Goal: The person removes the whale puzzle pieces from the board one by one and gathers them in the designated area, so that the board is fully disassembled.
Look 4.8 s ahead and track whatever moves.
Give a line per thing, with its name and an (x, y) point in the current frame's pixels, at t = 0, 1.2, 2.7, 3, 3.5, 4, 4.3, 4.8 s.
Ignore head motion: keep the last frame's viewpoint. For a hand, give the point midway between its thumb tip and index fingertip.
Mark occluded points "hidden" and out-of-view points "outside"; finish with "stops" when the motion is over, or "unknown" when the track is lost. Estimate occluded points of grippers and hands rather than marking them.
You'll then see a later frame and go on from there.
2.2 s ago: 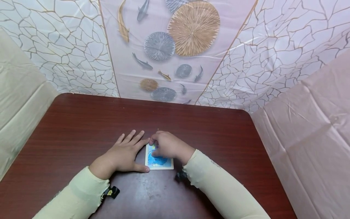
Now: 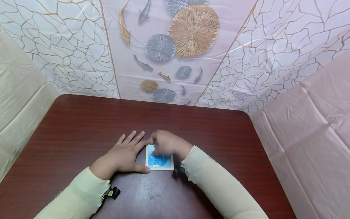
pale blue corner puzzle piece: (151, 148) (152, 148) (177, 127) (186, 124) (192, 126) (191, 127) stops
right hand: (156, 149) (156, 148) (181, 122) (191, 120) (197, 122) stops

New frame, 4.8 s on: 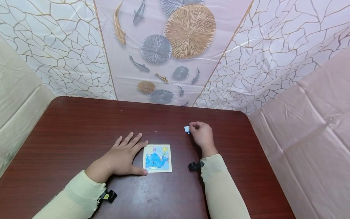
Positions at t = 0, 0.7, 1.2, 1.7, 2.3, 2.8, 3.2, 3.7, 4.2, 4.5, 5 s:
right hand: (193, 125) (192, 125) (192, 125) (184, 126) (167, 144) (161, 148) (159, 148) stops

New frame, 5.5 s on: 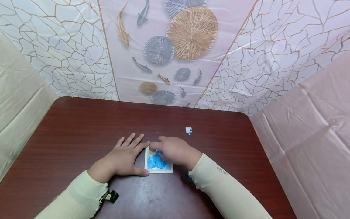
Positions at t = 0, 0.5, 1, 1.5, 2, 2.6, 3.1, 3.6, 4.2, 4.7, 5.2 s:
blue puzzle piece with pink spot: (158, 151) (159, 150) (160, 148) (171, 141) (186, 134) (200, 131) stops
right hand: (161, 151) (160, 150) (162, 146) (174, 139) (190, 132) (204, 128) (204, 126) (203, 126) (203, 127) (187, 129) (170, 149)

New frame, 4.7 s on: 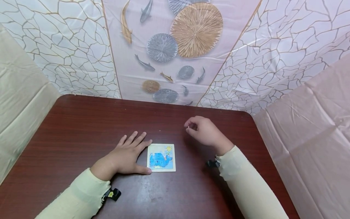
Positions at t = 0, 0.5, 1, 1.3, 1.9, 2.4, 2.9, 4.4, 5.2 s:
puzzle piece with yellow sun: (169, 149) (169, 149) (169, 149) (169, 149) (169, 149) (168, 150) hidden (190, 130) (212, 126)
right hand: (190, 128) (173, 148) (170, 151) (171, 151) (170, 151) (172, 153) (171, 155) (194, 128) (217, 121)

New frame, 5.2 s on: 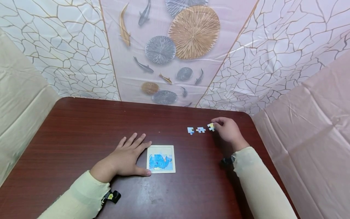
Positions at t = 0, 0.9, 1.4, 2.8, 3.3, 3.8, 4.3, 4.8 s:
right hand: (216, 122) (217, 126) (217, 126) (217, 125) (215, 123) (187, 129) (159, 150) (155, 155)

